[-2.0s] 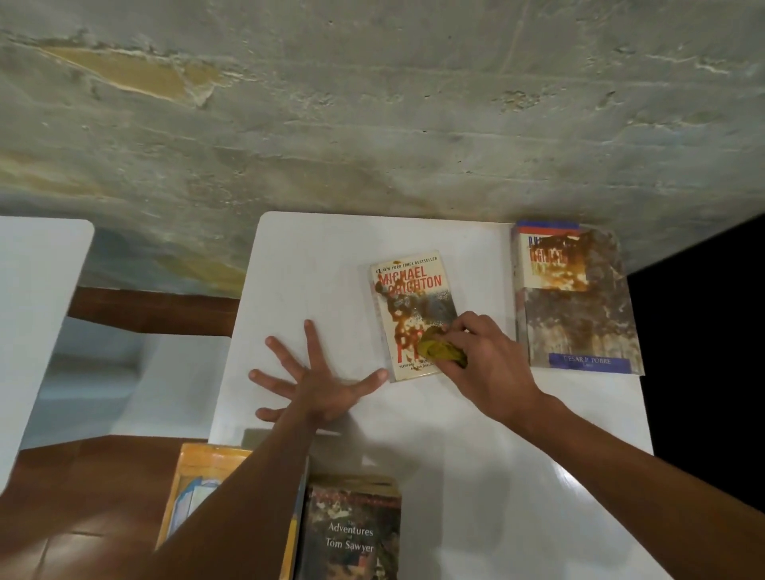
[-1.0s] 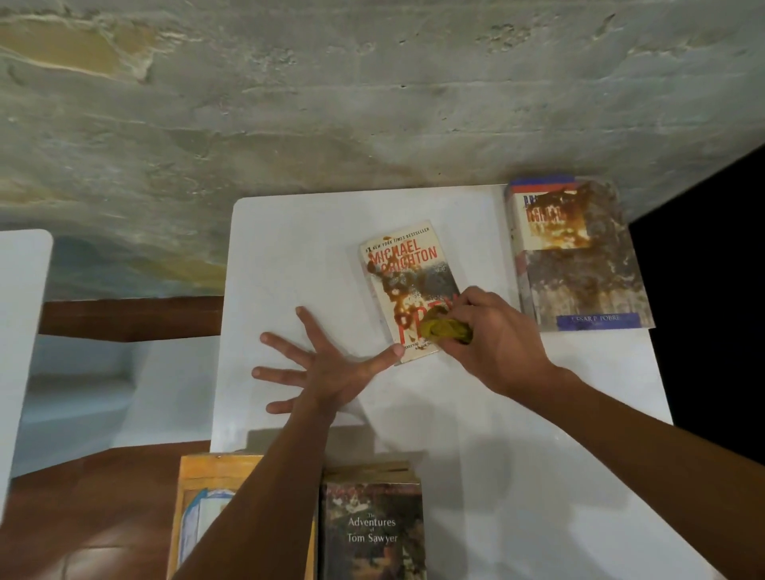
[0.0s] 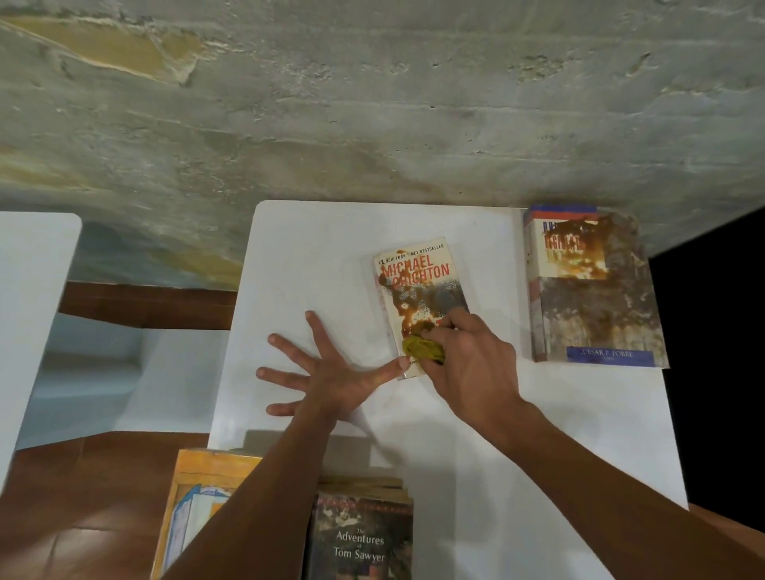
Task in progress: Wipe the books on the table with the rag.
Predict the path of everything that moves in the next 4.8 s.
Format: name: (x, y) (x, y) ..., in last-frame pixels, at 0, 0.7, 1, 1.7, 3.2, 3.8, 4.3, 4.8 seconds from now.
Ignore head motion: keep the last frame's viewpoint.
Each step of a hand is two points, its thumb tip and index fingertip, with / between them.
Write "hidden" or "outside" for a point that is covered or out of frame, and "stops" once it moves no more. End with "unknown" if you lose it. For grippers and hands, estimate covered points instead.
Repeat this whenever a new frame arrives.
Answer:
olive-yellow rag: (423, 348) (418, 354) (416, 356) (431, 362) (446, 291) (442, 275) (431, 255) (428, 246)
right hand: (422, 367)/(426, 346) (416, 365)/(425, 352) (413, 367)/(424, 352) (425, 383)/(435, 364) (437, 293)/(451, 293) (431, 276)/(451, 276) (427, 262)/(441, 257) (418, 255)/(440, 248)

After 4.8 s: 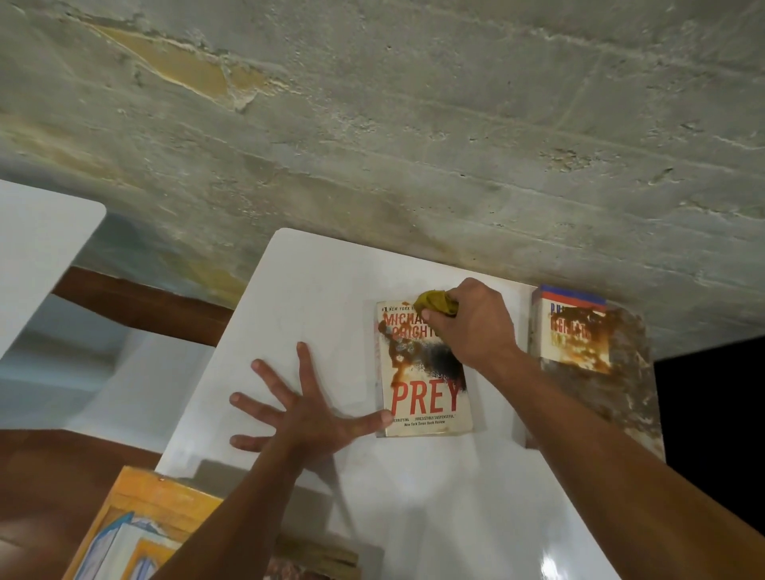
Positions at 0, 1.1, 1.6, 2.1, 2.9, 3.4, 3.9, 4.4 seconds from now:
olive-yellow rag: (434, 303) (410, 299) (387, 300) (392, 314) (387, 308) (397, 312) (401, 325) (404, 323)
right hand: (422, 309)/(445, 308) (400, 309)/(405, 287) (393, 300)/(375, 283) (401, 311)/(379, 299) (394, 308)/(373, 295) (402, 313)/(383, 300) (407, 326)/(387, 312) (410, 324)/(390, 310)

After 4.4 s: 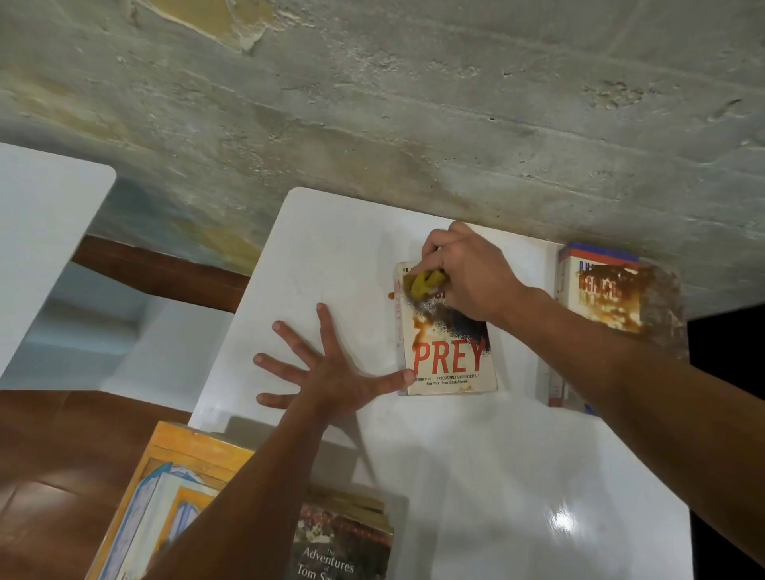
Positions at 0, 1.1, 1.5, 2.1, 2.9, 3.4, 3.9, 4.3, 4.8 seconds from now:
olive-yellow rag: (426, 283) (423, 278) (424, 268) (423, 297) (420, 307) (421, 294) (425, 283) (422, 259) (464, 253)
right hand: (432, 284)/(410, 270) (413, 284)/(408, 267) (413, 280)/(408, 262) (412, 303)/(411, 289) (411, 318)/(404, 303) (412, 305)/(409, 293) (418, 293)/(418, 284) (412, 266)/(423, 258) (449, 254)/(464, 252)

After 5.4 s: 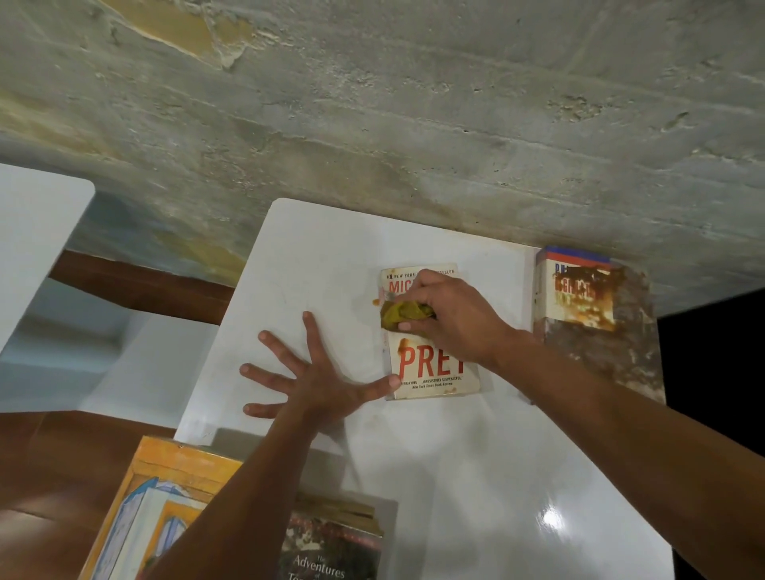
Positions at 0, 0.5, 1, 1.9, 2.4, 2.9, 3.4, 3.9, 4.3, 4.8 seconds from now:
Michael Crichton Prey paperback: (429, 331) (429, 331) (429, 331) (429, 331) (429, 331) (429, 331) (429, 331) (429, 331) (432, 332) (468, 324)
olive-yellow rag: (405, 313) (412, 354) (417, 381) (459, 448) (483, 387) (419, 383) (422, 449) (502, 431) (527, 429) (569, 411)
left hand: (406, 378)/(305, 311) (398, 377)/(308, 311) (398, 377)/(304, 309) (395, 367)/(307, 315) (393, 368)/(308, 315) (391, 364)/(305, 315) (388, 363)/(309, 317) (339, 326)/(328, 342) (391, 316)/(384, 356) (456, 327)/(451, 350)
right hand: (398, 321)/(386, 299) (403, 365)/(388, 349) (408, 394)/(394, 366) (447, 462)/(446, 448) (467, 384)/(476, 353) (415, 428)/(427, 391) (426, 459)/(416, 447) (499, 440)/(497, 410) (511, 414)/(519, 392) (560, 384)/(564, 360)

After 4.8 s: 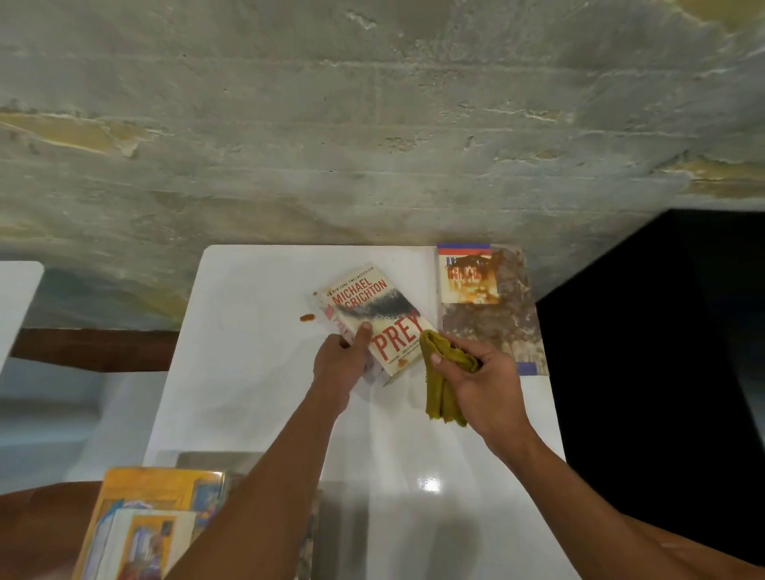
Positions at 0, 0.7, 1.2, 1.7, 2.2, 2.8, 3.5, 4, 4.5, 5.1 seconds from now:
Michael Crichton Prey paperback: (378, 321) (375, 307) (399, 300) (444, 325) (494, 333) (519, 361) (556, 375) (564, 368) (573, 378) (576, 377)
olive-yellow rag: (445, 372) (421, 340) (482, 424) (617, 393) (730, 392) (624, 454) outside (648, 349) (614, 328) (618, 327)
left hand: (367, 325)/(367, 345) (370, 324)/(361, 316) (392, 325)/(375, 315) (410, 338)/(446, 311) (439, 325)/(491, 287) (474, 341)/(507, 308) (503, 348)/(532, 329) (503, 330)/(567, 321) (509, 345)/(557, 344) (510, 336)/(564, 337)
right hand: (435, 353)/(437, 333) (425, 342)/(420, 325) (477, 420)/(458, 403) (636, 354)/(616, 326) (736, 338)/(757, 321) (618, 438)/(684, 298) outside (589, 430)/(595, 375) (585, 355)/(584, 286) (615, 340)/(594, 278)

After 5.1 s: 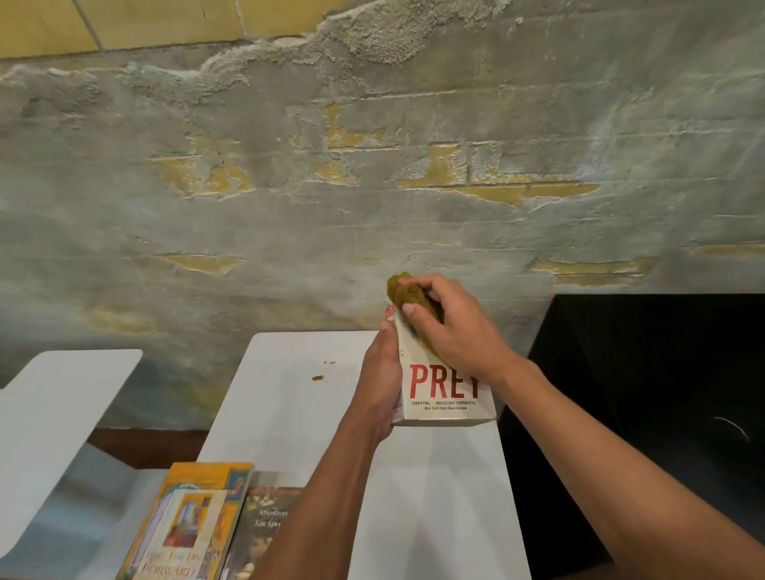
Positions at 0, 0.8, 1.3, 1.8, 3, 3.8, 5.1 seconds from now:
Michael Crichton Prey paperback: (439, 355) (430, 347) (389, 338) (418, 359) (384, 350) (402, 381) (401, 416)
olive-yellow rag: (412, 303) (418, 316) (415, 358) (417, 308) (442, 446) (481, 358) (492, 377)
left hand: (387, 320)/(424, 330) (360, 313)/(416, 324) (333, 334)/(378, 328) (362, 330)/(409, 340) (324, 340)/(370, 340) (380, 354)/(379, 347) (401, 382)/(385, 374)
right hand: (407, 304)/(403, 286) (411, 309)/(409, 302) (405, 364)/(402, 339) (405, 320)/(410, 297) (430, 400)/(421, 406) (508, 326)/(478, 326) (512, 353)/(484, 354)

